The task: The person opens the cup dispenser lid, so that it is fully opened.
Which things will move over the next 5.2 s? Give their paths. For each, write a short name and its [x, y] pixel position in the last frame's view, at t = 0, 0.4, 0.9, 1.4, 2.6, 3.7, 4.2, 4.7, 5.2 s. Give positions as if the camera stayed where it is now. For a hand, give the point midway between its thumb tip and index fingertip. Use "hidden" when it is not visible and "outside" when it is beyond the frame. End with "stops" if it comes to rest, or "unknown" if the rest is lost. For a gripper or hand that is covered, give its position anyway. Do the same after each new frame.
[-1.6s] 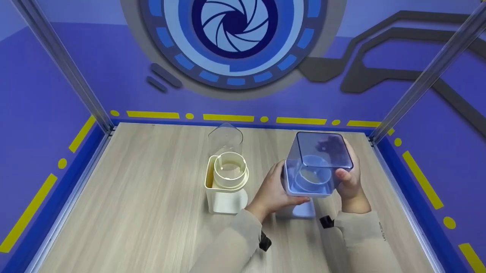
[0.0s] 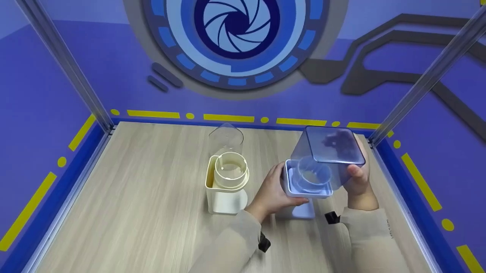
translucent blue square dispenser lid: hidden [342, 145] [352, 125] [340, 132] [319, 147] [319, 151] stops

